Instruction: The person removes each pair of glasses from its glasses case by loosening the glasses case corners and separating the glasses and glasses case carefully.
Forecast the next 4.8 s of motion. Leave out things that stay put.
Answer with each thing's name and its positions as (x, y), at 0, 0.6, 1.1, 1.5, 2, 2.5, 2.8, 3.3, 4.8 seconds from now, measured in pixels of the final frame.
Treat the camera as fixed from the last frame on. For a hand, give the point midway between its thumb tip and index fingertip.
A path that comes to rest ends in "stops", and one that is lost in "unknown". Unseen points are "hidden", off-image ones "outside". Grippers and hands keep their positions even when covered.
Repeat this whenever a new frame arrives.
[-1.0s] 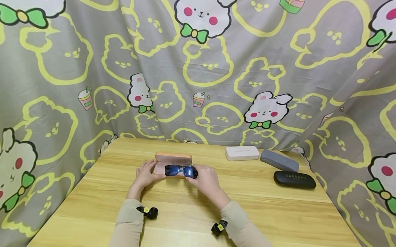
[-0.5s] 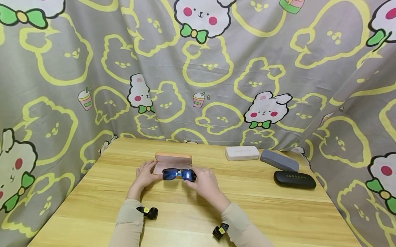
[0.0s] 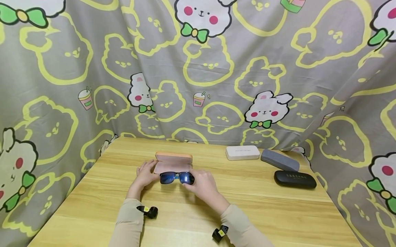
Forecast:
black sunglasses with blue lenses: (177, 178) (175, 182) (174, 184) (173, 186) (170, 187) (168, 188) (168, 189) (168, 189) (169, 193)
right hand: (186, 180) (184, 184) (183, 187) (182, 187) (180, 190) (177, 193) (177, 194) (177, 195) (179, 186)

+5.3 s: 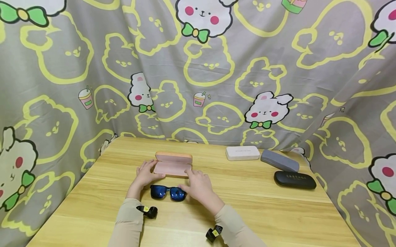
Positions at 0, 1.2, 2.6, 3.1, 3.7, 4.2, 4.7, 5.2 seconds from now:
right hand: (181, 180) (185, 163) (186, 155) (186, 156) (184, 155) (182, 156) (182, 159) (181, 160)

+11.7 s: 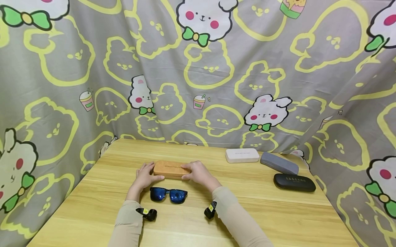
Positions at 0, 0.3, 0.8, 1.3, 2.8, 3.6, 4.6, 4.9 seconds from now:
orange wood-grain glasses case: (171, 170) (171, 170) (171, 171) (171, 171) (170, 169) (157, 167) (138, 168) (138, 169)
right hand: (181, 173) (181, 173) (181, 174) (181, 174) (180, 173) (167, 170) (148, 171) (149, 172)

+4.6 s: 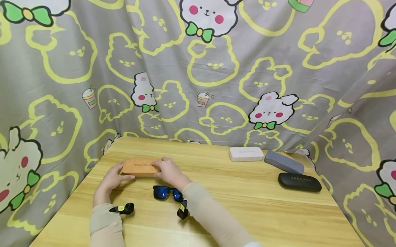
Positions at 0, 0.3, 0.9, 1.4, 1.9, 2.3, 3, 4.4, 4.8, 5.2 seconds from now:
right hand: (151, 170) (152, 170) (153, 173) (156, 171) (166, 167) (174, 166) (190, 167) (225, 160) (236, 157) (242, 155)

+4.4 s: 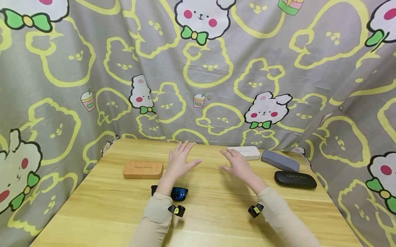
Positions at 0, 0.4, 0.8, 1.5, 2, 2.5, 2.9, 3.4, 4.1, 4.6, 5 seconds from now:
white glasses case: (245, 152) (245, 152) (245, 152) (240, 152) (239, 152) (240, 152) (240, 152) (239, 153) (238, 152) (237, 151) (234, 151)
left hand: (198, 152) (211, 152) (218, 153) (225, 151) (231, 152) (233, 154) (233, 155) (231, 154) (229, 152) (228, 149) (225, 150)
right hand: (221, 159) (232, 156) (238, 154) (244, 152) (246, 153) (248, 152) (247, 153) (246, 154) (245, 154) (245, 152) (242, 153)

